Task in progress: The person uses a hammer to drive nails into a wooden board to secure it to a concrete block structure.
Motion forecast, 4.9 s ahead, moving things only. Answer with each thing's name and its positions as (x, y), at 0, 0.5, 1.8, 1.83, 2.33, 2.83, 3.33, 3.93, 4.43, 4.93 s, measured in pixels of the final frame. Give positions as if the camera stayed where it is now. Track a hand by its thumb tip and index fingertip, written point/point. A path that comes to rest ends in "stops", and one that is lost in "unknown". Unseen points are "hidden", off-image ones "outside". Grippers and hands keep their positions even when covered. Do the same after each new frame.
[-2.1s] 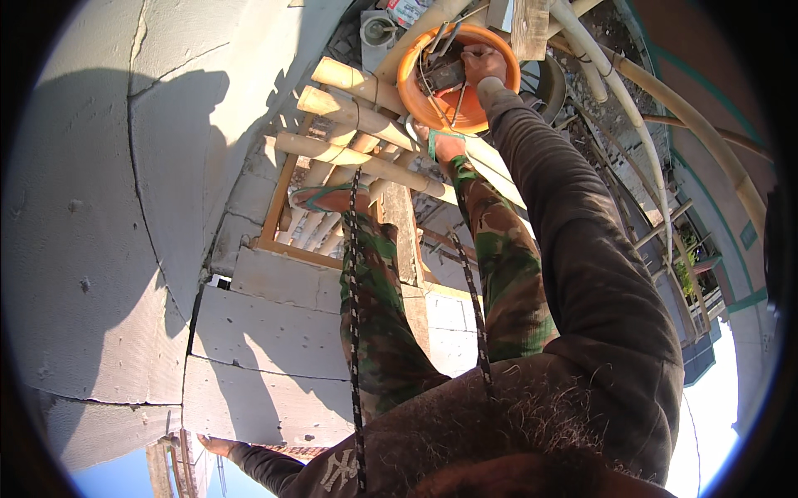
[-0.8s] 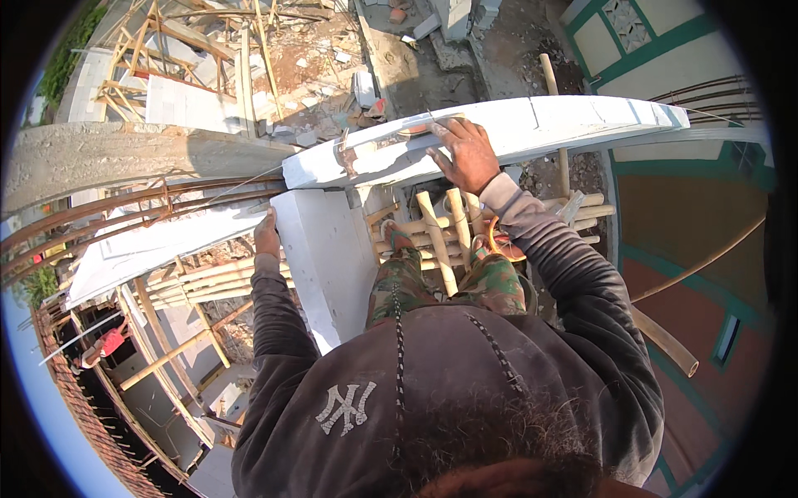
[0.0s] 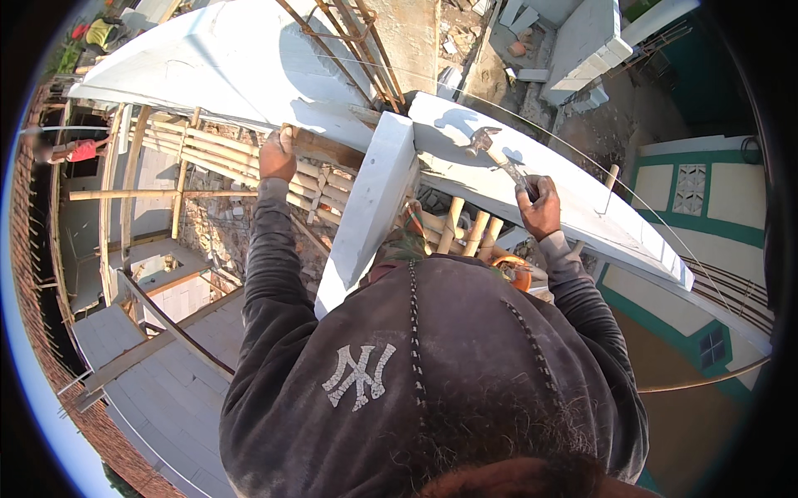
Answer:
claw hammer: (506, 166) (524, 212) (465, 167) (466, 168) (408, 138) (384, 140) (410, 140) (445, 165) (434, 167) (429, 168)
short wooden board: (324, 148) (283, 138) (395, 145) (398, 144) (384, 160) (389, 160) stops
left hand: (284, 128)/(283, 134) (165, 173)/(178, 165) (307, 180)/(309, 166) (310, 179)/(311, 166) (305, 184)/(298, 180) (402, 164)/(398, 155) stops
right hand: (519, 189)/(526, 183) (528, 228)/(535, 230) (479, 195)/(482, 190) (479, 195)/(482, 191) (430, 171)/(431, 164) (407, 159)/(411, 148) (435, 173)/(438, 159) (461, 196)/(468, 188) (456, 201)/(467, 198) (452, 198)/(466, 195)

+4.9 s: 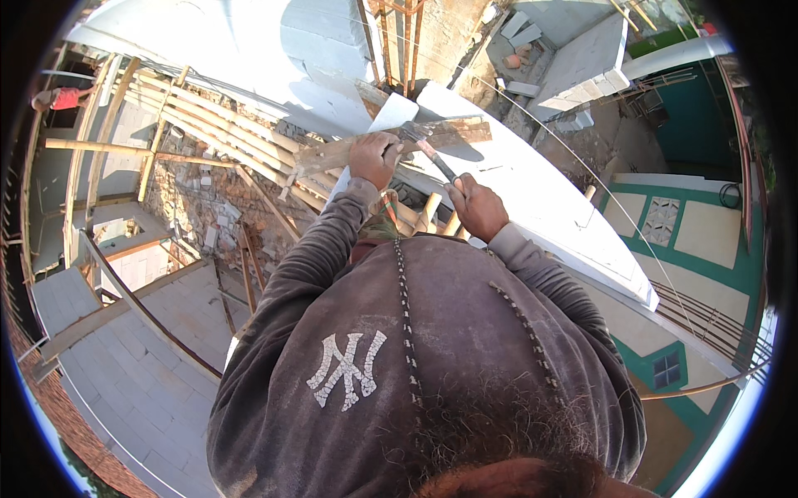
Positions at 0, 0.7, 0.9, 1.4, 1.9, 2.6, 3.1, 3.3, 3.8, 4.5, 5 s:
claw hammer: (434, 156) (464, 159) (461, 155) (440, 143) (431, 143) (445, 129) (432, 139) (448, 139) (434, 140) (486, 169) (376, 51)
short wooden board: (394, 139) (391, 139) (388, 130) (388, 128) (389, 127) (386, 130) (392, 127) (391, 129) (390, 127) (346, 128) (298, 99)
left hand: (399, 146)/(396, 143) (393, 156)/(384, 125) (393, 146)/(376, 117) (398, 131)/(397, 126) (397, 130)/(393, 128) (396, 131)/(393, 130) (398, 130)/(394, 131) (400, 131)/(395, 132) (399, 131)/(395, 130) (316, 137)/(319, 135) (280, 128)/(287, 122)
right hand: (449, 189)/(463, 189) (474, 198)/(483, 203) (469, 194)/(479, 197) (451, 180)/(458, 177) (443, 179)/(454, 176) (445, 166)/(457, 165) (447, 171)/(459, 170) (448, 171)/(460, 172) (450, 173)/(462, 175) (488, 199)/(505, 210) (386, 104)/(413, 102)

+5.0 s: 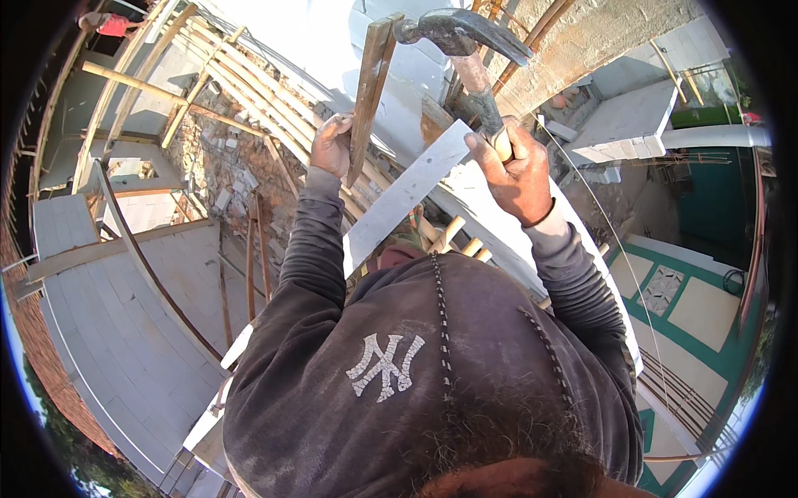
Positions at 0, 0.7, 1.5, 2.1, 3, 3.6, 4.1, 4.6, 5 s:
claw hammer: (476, 85) (413, 31) (424, 60) (468, 126) (512, 173) (511, 192) (522, 176) (518, 167) (506, 155)
short wooden board: (368, 97) (392, 111) (411, 121) (319, 108) (447, 145) (447, 137) (444, 141) stops
left hand: (343, 121)/(350, 116) (370, 131)/(378, 128) (377, 118)/(394, 145) (300, 81)/(305, 77) (434, 155)/(441, 146) (452, 134)/(457, 137) (465, 147)/(447, 144) stops
right hand: (471, 140)/(495, 146) (385, 79)/(420, 70) (418, 124)/(436, 90) (468, 179)/(481, 141) (508, 217)/(525, 195) (508, 233)/(522, 210) (526, 217)/(537, 191) (527, 209)/(534, 183) (519, 194)/(524, 168)

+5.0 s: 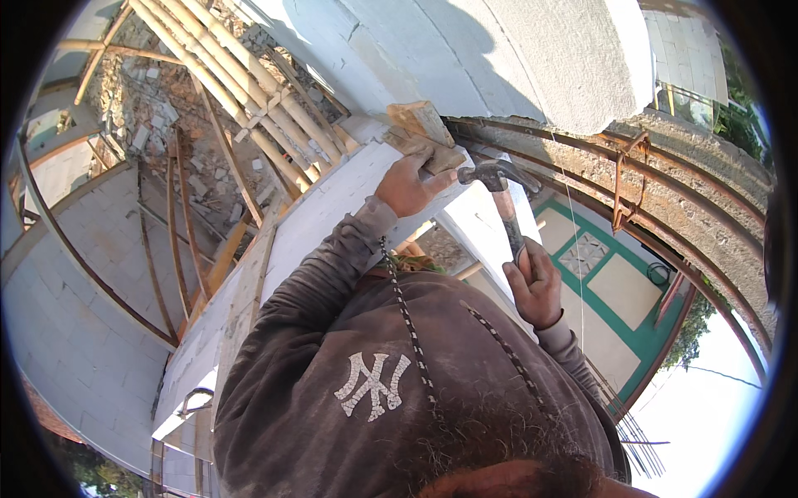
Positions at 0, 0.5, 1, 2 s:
claw hammer: (507, 213) (431, 120) (398, 109) (390, 106)
left hand: (453, 178)/(426, 150) (461, 192)/(427, 147) (456, 196)/(432, 156) (458, 193)/(439, 164)
right hand: (511, 266)/(524, 236) (490, 182)/(478, 141) (425, 118)/(424, 111) (419, 109)/(415, 101)

